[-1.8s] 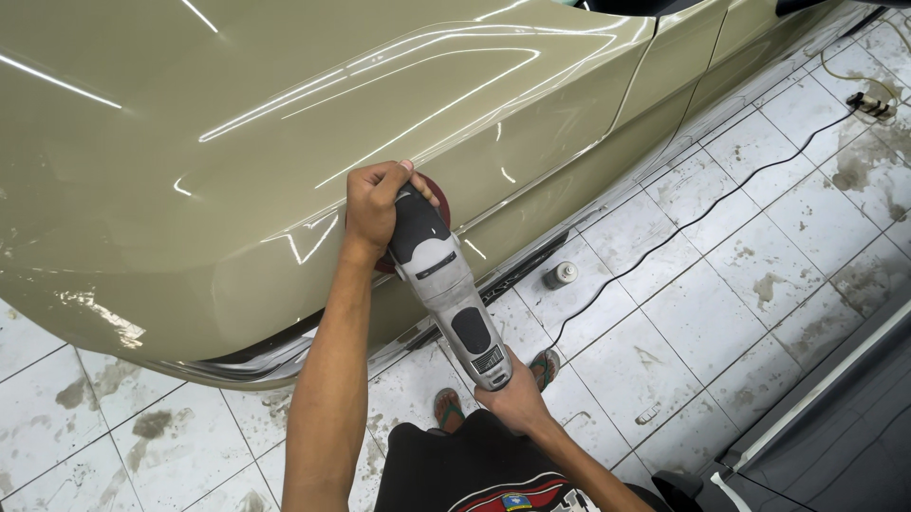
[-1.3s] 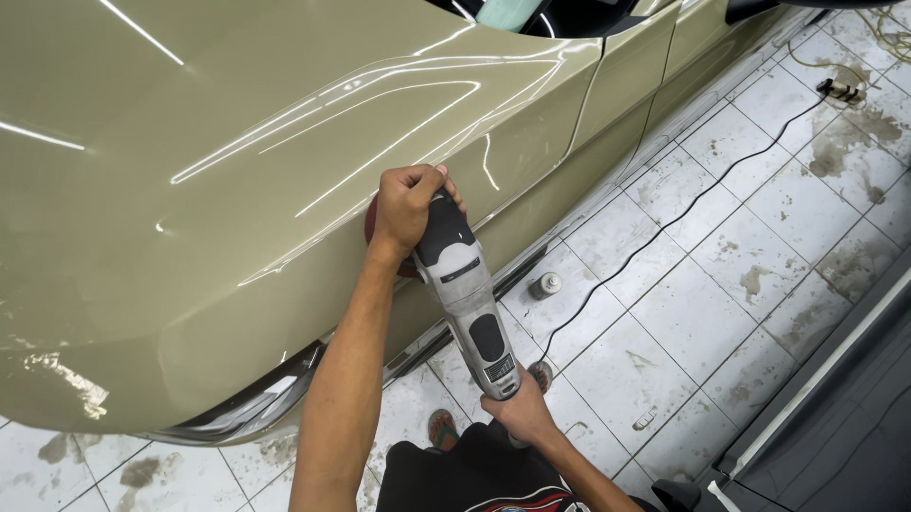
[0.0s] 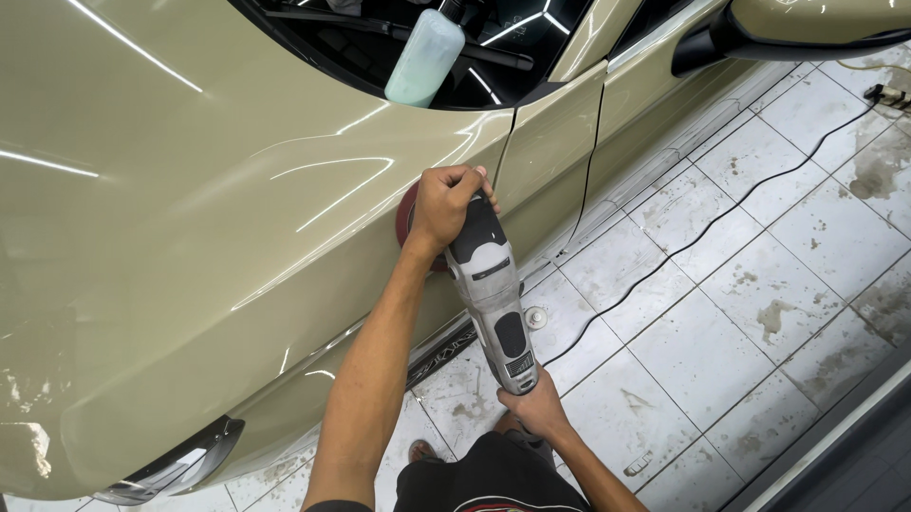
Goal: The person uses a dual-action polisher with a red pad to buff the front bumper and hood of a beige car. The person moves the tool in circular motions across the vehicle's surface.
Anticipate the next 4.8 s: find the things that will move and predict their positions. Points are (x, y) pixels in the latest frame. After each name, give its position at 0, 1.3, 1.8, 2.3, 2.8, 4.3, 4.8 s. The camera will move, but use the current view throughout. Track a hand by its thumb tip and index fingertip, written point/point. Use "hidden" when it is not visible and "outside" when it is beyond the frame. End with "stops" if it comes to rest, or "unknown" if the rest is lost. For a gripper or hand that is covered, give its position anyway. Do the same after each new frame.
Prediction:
grey and black polisher with red pad: (487, 277) (207, 458) (149, 506) (278, 433) (374, 367) (254, 446) (428, 321)
left hand: (483, 179)/(490, 210) (73, 412)/(112, 437) (19, 456)/(41, 479) (193, 364)/(215, 394) (335, 289)/(348, 321) (153, 387)/(181, 408) (363, 235)/(391, 249)
right hand: (504, 399)/(512, 386) outside/(335, 511) outside outside/(364, 507) (408, 491)/(420, 482) outside/(366, 499) (478, 431)/(482, 397)

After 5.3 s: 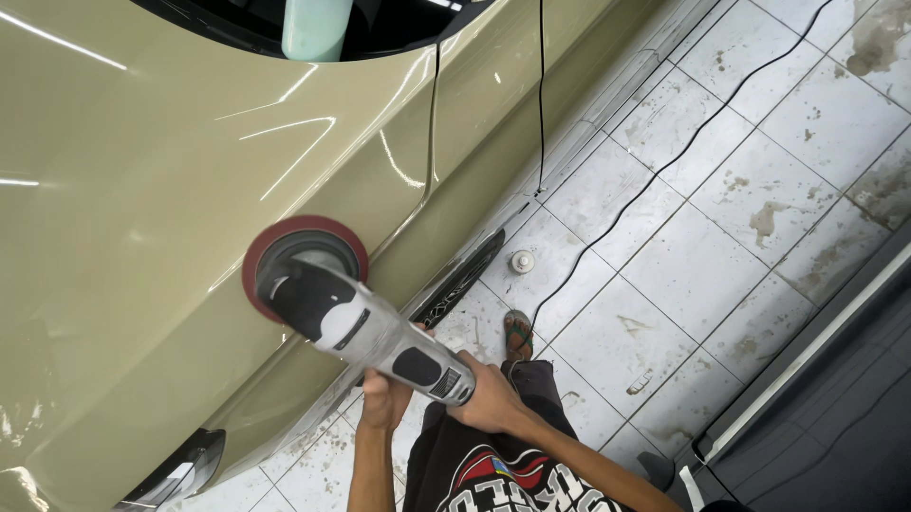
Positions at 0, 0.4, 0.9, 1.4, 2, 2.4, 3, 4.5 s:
grey and black polisher with red pad: (356, 321) (293, 392) (416, 266) (398, 286) (462, 235) (474, 226) (479, 211) (419, 265)
left hand: (376, 389)/(389, 324) (327, 446)/(353, 375) (450, 318)/(468, 282) (443, 335)/(459, 293) (508, 277)/(521, 239) (518, 271)/(535, 239) (514, 259)/(531, 243) (448, 319)/(468, 294)
right hand: (446, 412)/(450, 380) (421, 448)/(420, 406) (489, 379)/(494, 353) (491, 376)/(497, 353) (560, 320)/(557, 300) (565, 324)/(559, 299) (526, 324)/(525, 301) (487, 384)/(490, 360)

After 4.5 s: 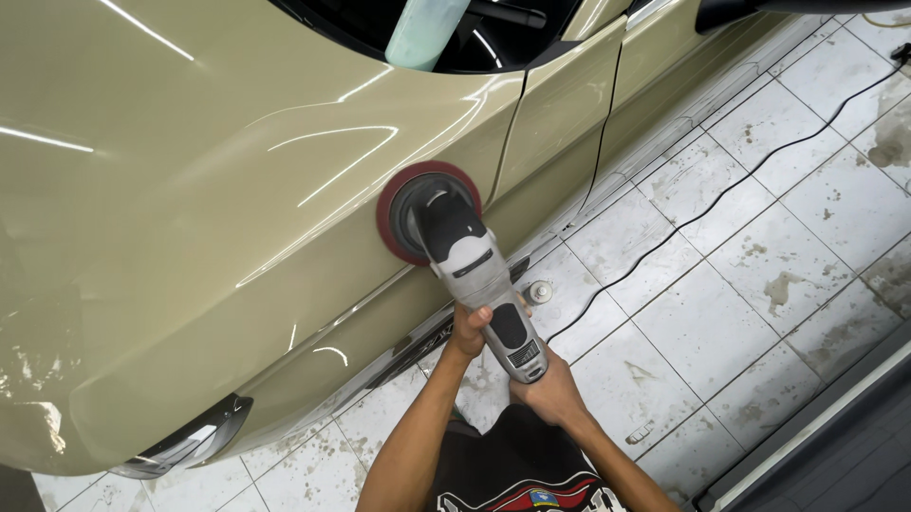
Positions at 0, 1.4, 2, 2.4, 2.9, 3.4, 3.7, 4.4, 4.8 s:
grey and black polisher with red pad: (467, 266) (296, 370) (332, 356) (456, 268) (388, 322) (344, 345) (423, 295) (478, 262) (417, 316)
left hand: (491, 318)/(510, 300) (313, 430)/(353, 384) (358, 411)/(391, 365) (474, 326)/(486, 306) (408, 378)/(437, 352) (370, 399)/(404, 354) (451, 349)/(474, 322) (494, 313)/(503, 286) (421, 378)/(438, 351)
right hand: (516, 389)/(519, 368) (380, 476)/(392, 442) (423, 459)/(428, 430) (490, 402)/(496, 394) (453, 437)/(457, 406) (439, 440)/(449, 411) (486, 408)/(492, 375) (496, 389)/(506, 380) (426, 444)/(441, 442)

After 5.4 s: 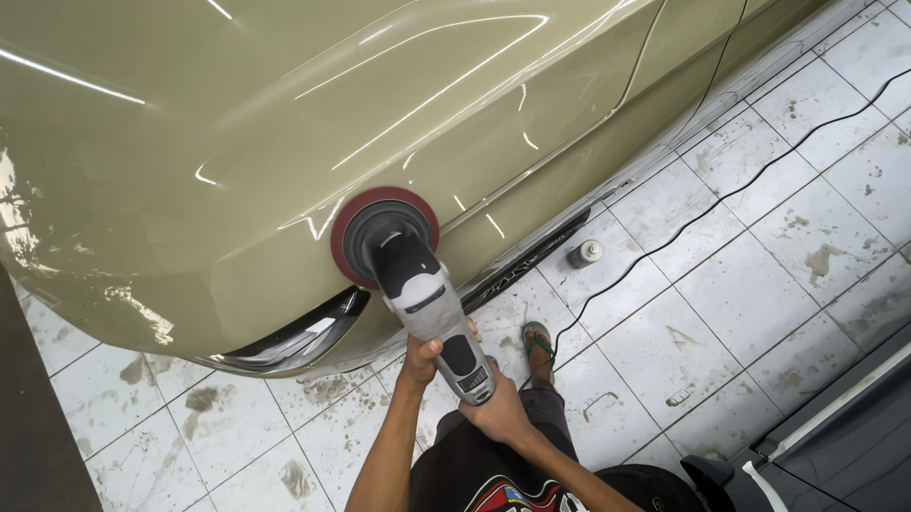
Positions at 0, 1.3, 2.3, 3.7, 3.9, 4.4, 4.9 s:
grey and black polisher with red pad: (421, 294) (500, 249) (297, 366) (402, 277) (372, 321) (287, 361) (343, 335)
left hand: (442, 349)/(467, 326) (512, 300)/(524, 282) (313, 423)/(346, 389) (422, 337)/(433, 310) (377, 382)/(394, 354) (295, 422)/(339, 384) (354, 393)/(394, 372)
right hand: (465, 408)/(472, 386) (503, 383)/(508, 386) (367, 484)/(373, 450) unknown

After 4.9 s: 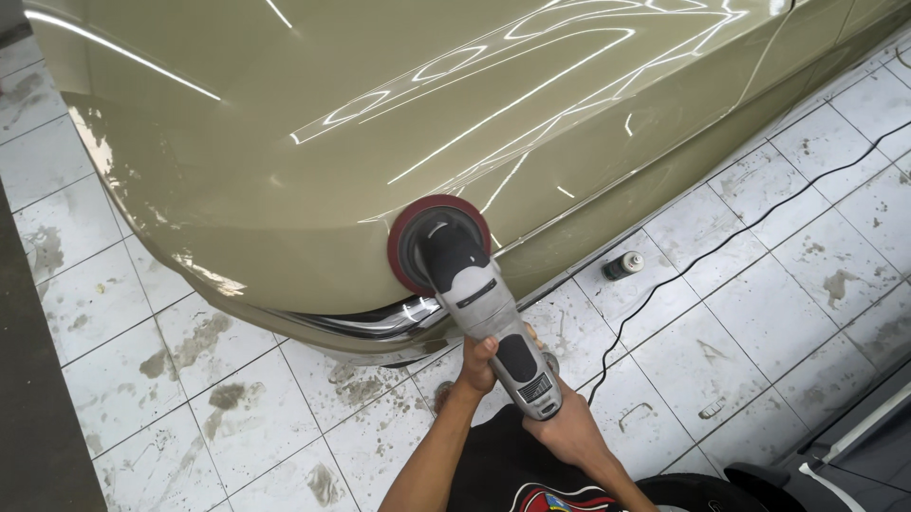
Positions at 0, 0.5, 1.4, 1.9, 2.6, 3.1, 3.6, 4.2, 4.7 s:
grey and black polisher with red pad: (474, 297) (533, 256) (391, 309) (463, 293) (496, 282) (390, 333) (488, 288) (602, 212) (567, 248)
left hand: (498, 347)/(524, 333) (551, 303)/(560, 290) (404, 363)/(446, 337) (482, 345)/(502, 329) (509, 335)/(521, 327) (406, 391)/(444, 365) (510, 341)/(532, 333) (624, 253)/(627, 245) (589, 292)/(594, 276)
right hand: (532, 428)/(532, 400) (549, 395)/(548, 383) (462, 446)/(467, 413) (504, 432)/(509, 415) (502, 425)/(515, 418) (460, 463)/(469, 437) (525, 424)/(533, 403) (612, 344)/(622, 339) (567, 384)/(572, 373)

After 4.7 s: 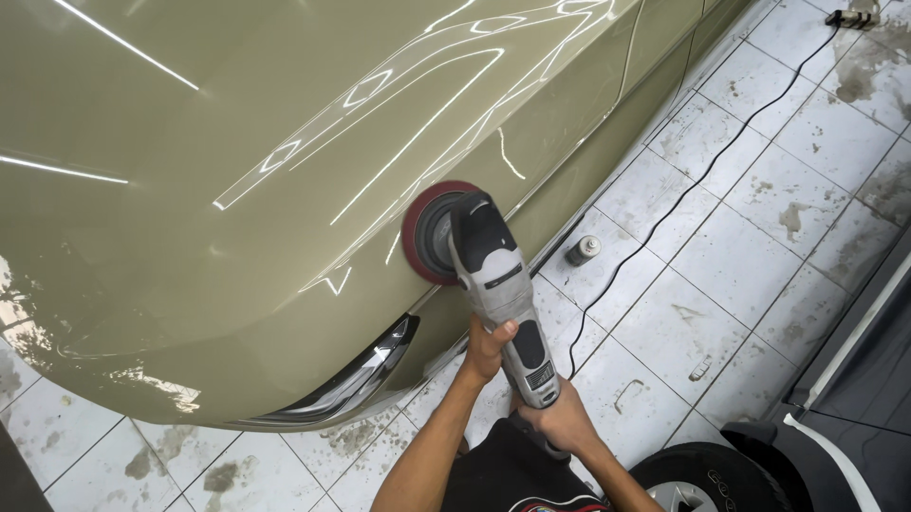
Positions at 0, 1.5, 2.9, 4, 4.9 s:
grey and black polisher with red pad: (492, 280) (528, 245) (448, 313) (516, 244) (554, 199)
left hand: (517, 329)/(523, 305) (556, 289)/(561, 274) (471, 367)/(472, 334) (557, 286)/(571, 276) (597, 234)/(598, 223)
right hand: (524, 417)/(528, 403) (563, 366)/(563, 348) (490, 444)/(497, 417) (578, 360)/(579, 341) (603, 318)/(602, 303)

